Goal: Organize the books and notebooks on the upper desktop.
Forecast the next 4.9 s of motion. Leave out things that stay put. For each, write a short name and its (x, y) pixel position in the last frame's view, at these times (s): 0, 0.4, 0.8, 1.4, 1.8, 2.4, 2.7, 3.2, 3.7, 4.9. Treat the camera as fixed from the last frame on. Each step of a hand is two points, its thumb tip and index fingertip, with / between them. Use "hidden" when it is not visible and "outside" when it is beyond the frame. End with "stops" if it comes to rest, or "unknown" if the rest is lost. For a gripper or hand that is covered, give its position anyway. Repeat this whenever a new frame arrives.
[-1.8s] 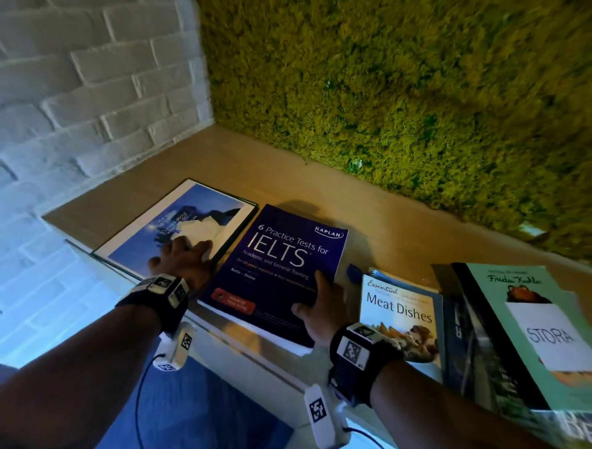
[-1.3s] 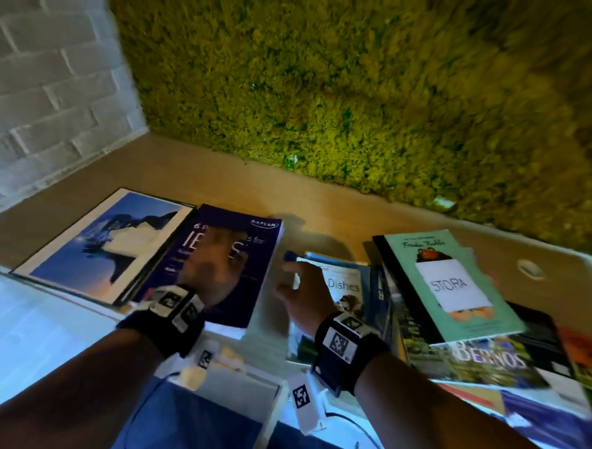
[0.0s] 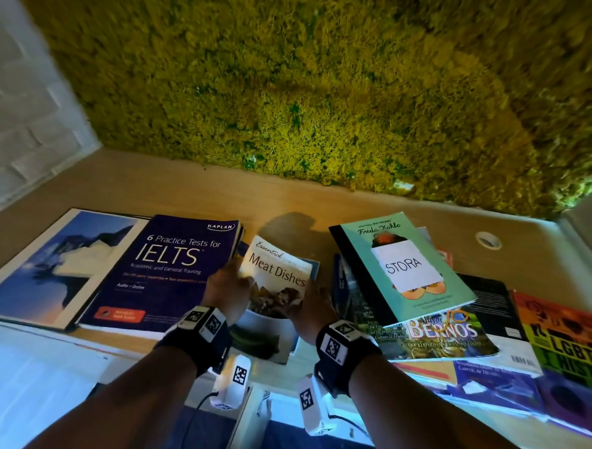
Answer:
Meat Dishes cookbook: (268, 298) (229, 270) (169, 279) stops
blue spiral notebook: (313, 273) (282, 302) (266, 296) (300, 293) stops
green Frida Kahlo book: (401, 267) (401, 267) (401, 267) (379, 266) (348, 269) (365, 306) (351, 295) (325, 283) (411, 293) (436, 296)
Bernos landscape-cover magazine: (426, 329) (426, 329) (426, 329) (426, 329) (429, 332) (410, 346) (392, 352) (365, 342) (461, 368) (483, 374)
orange Constitution booklet: (446, 259) (446, 259) (446, 259) (446, 259) (446, 259) (446, 259) (435, 275) (419, 299) (509, 225) (279, 300)
left hand: (248, 275)/(250, 260) (203, 253)/(205, 246) (189, 255)/(148, 263) (367, 277)/(354, 278) (325, 268)/(326, 260) (348, 287)/(344, 281) (309, 279)/(320, 275) (303, 266)/(312, 273) (402, 279)/(382, 273) (259, 279)/(253, 260)
right hand: (282, 306)/(301, 282) (255, 287)/(266, 275) (260, 289)/(262, 284) (409, 284)/(417, 273) (426, 292)/(437, 286) (432, 304)/(430, 308) (438, 308)/(430, 313) (428, 299)/(428, 308) (550, 241)/(549, 233) (301, 304)/(302, 297)

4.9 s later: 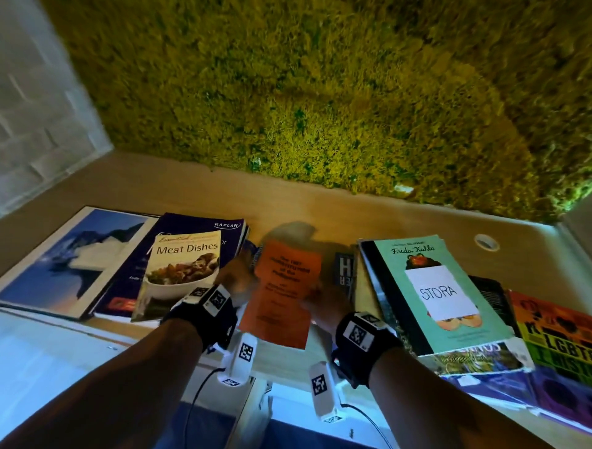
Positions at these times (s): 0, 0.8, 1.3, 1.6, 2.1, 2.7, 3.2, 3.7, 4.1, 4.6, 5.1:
Meat Dishes cookbook: (179, 275) (177, 272) (176, 278) (199, 255) (374, 263) (398, 299) (404, 299) (405, 303) (398, 300) (407, 304) (431, 295)
green Frida Kahlo book: (433, 293) (433, 293) (433, 293) (433, 293) (433, 293) (429, 298) (444, 301) (449, 303) (433, 310) (435, 317) (449, 307)
Bernos landscape-cover magazine: (462, 356) (462, 356) (462, 356) (462, 356) (462, 356) (467, 365) (490, 382) (488, 383) (437, 376) (436, 380) (450, 367)
orange Constitution booklet: (282, 294) (282, 269) (240, 271) (241, 266) (435, 268) (466, 301) (483, 306) (481, 302) (456, 307) (468, 315) (498, 301)
yellow Strange Angels book: (365, 292) (365, 292) (365, 292) (365, 292) (365, 292) (365, 292) (365, 292) (365, 292) (365, 292) (376, 303) (397, 297)
blue Christopher Reich book: (345, 273) (345, 273) (345, 273) (345, 273) (345, 273) (345, 273) (345, 273) (345, 273) (347, 287) (352, 289) (364, 284)
left hand: (263, 273)/(258, 256) (241, 254)/(246, 249) (161, 289)/(156, 272) (204, 249)/(212, 251) (421, 273)/(410, 275) (415, 281)/(389, 277) (428, 305)/(437, 281) (434, 305)/(433, 278) (349, 274)/(342, 282) (391, 294)/(356, 275) (384, 381)/(397, 316)
right hand: (303, 298)/(304, 292) (306, 263)/(297, 254) (270, 268)/(261, 261) (264, 266)/(257, 260) (435, 263)/(431, 260) (449, 284)/(470, 295) (467, 287)/(464, 284) (483, 296)/(468, 283) (477, 307)/(466, 297) (475, 309)/(471, 300) (508, 300)/(500, 294)

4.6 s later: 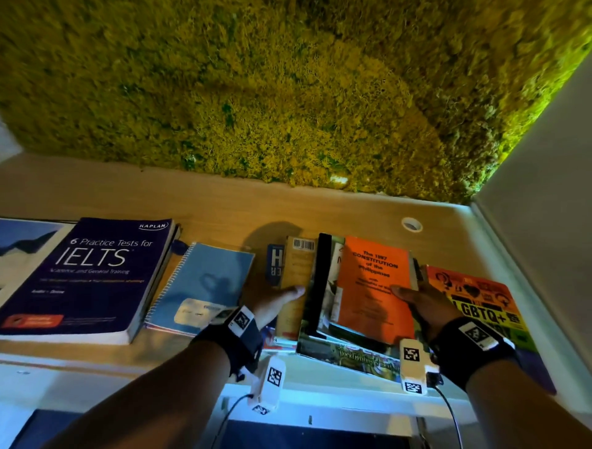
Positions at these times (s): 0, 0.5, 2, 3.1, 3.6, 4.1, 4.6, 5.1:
Meat Dishes cookbook: (331, 287) (355, 276) (271, 306) (267, 284) (264, 279) (270, 255) (276, 228) (285, 192)
green Frida Kahlo book: (356, 296) (370, 286) (294, 325) (289, 300) (288, 302) (288, 306) (291, 301) (315, 211)
Bernos landscape-cover magazine: (350, 354) (367, 339) (299, 393) (290, 351) (287, 355) (328, 332) stops
orange Constitution booklet: (375, 290) (401, 276) (312, 316) (302, 295) (295, 301) (292, 307) (299, 305) (324, 223)
yellow Strange Angels book: (294, 289) (306, 282) (316, 206) stops
blue Christopher Reich book: (275, 278) (276, 274) (281, 212) stops
left hand: (309, 279)/(282, 264) (308, 362)/(316, 299) (279, 308)/(275, 295) (279, 301)/(257, 273) (282, 318)/(272, 296) (294, 311)/(277, 289) (290, 311)/(272, 273) (286, 229)/(276, 212)
right hand: (386, 284)/(386, 277) (413, 273)/(413, 269) (324, 304)/(327, 292) (310, 294)/(310, 282) (305, 319)/(313, 296) (292, 320)/(315, 294) (294, 308)/(323, 288) (342, 230)/(346, 217)

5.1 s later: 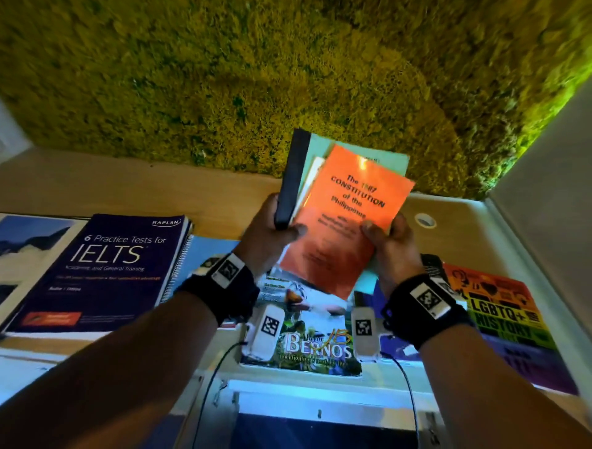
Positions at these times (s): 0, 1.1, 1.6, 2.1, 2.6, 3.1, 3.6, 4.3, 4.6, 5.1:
Meat Dishes cookbook: (310, 190) (380, 295) stops
green Frida Kahlo book: (338, 208) (309, 305) stops
orange Constitution booklet: (345, 220) (290, 300) stops
black-and-white Wuthering Heights paperback: (435, 270) (425, 289) (440, 288) (471, 276) (417, 290) (407, 304) (417, 278) (500, 315) (472, 304) (438, 282)
blue Sun & Moon Signs book: (393, 329) (393, 329) (393, 329) (393, 329) (393, 329) (394, 317) (405, 292) (495, 328) (472, 322) (446, 296)
left hand: (307, 227)/(295, 210) (366, 302)/(358, 277) (417, 310)/(409, 290) (420, 310)/(405, 294) (413, 284)/(407, 283) (405, 294)/(394, 299) (422, 275)/(417, 262) (501, 309)/(472, 308) (479, 305)/(450, 296) (445, 290)/(405, 256)
right hand: (362, 227)/(366, 214) (421, 282)/(423, 276) (437, 294)/(449, 311) (473, 277)/(476, 283) (428, 300)/(421, 293) (406, 297)/(428, 282) (445, 274)/(450, 270) (513, 300)/(520, 301) (487, 296)/(494, 291) (451, 277)/(452, 264)

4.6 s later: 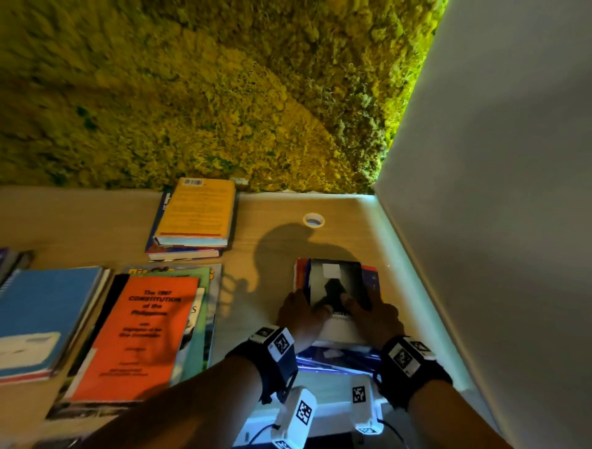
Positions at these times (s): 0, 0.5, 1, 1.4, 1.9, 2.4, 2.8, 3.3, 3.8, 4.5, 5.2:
yellow Strange Angels book: (197, 211) (197, 211) (197, 211) (197, 211) (202, 210) (202, 208) (184, 202) (261, 246) (313, 282) (309, 289) (335, 280)
black-and-white Wuthering Heights paperback: (337, 301) (297, 284) (184, 312) (171, 320) stops
blue Sun & Moon Signs book: (337, 319) (238, 287) stops
left hand: (332, 303)/(319, 295) (294, 293)/(261, 261) (172, 317)/(167, 303) (149, 245)/(141, 242) (171, 222)/(167, 228) (181, 230)/(177, 228) (83, 170)/(143, 182) (215, 260)/(228, 258) (292, 302)/(275, 324) (301, 315)/(285, 310) (169, 223)/(167, 223)
right hand: (339, 292)/(362, 284) (299, 278)/(308, 263) (188, 309)/(202, 298) (209, 229)/(221, 248) (205, 226)/(219, 244) (206, 204)/(216, 207) (243, 219)/(236, 195) (312, 212)/(306, 196) (337, 242)/(331, 240) (336, 282)/(327, 273) (212, 225)/(214, 227)

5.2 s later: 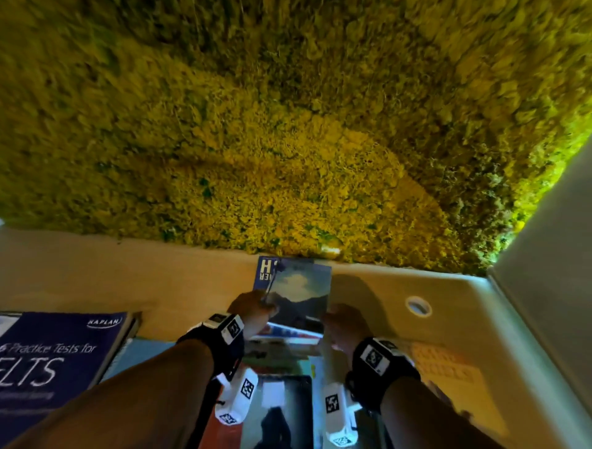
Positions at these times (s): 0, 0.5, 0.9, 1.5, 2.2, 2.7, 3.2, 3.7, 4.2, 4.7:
mountain-and-sky cover notebook: (299, 296) (297, 297) (280, 349) (188, 364) (145, 355) (136, 379) (135, 396) (148, 402) stops
left hand: (274, 303)/(268, 300) (268, 310)/(265, 306) (232, 348)/(239, 320) (139, 390)/(152, 353) (95, 350)/(68, 389) (120, 375)/(110, 357) (83, 401)/(95, 402) (131, 428)/(127, 424) (121, 437)/(116, 413) (135, 445)/(127, 413)
right hand: (320, 313)/(320, 314) (322, 318)/(319, 319) (318, 322)/(309, 312) (239, 363)/(238, 326) (194, 360)/(187, 366) (178, 378)/(170, 384) (180, 375)/(165, 391) (176, 412)/(188, 415) (171, 416)/(196, 385) (175, 411)/(196, 389)

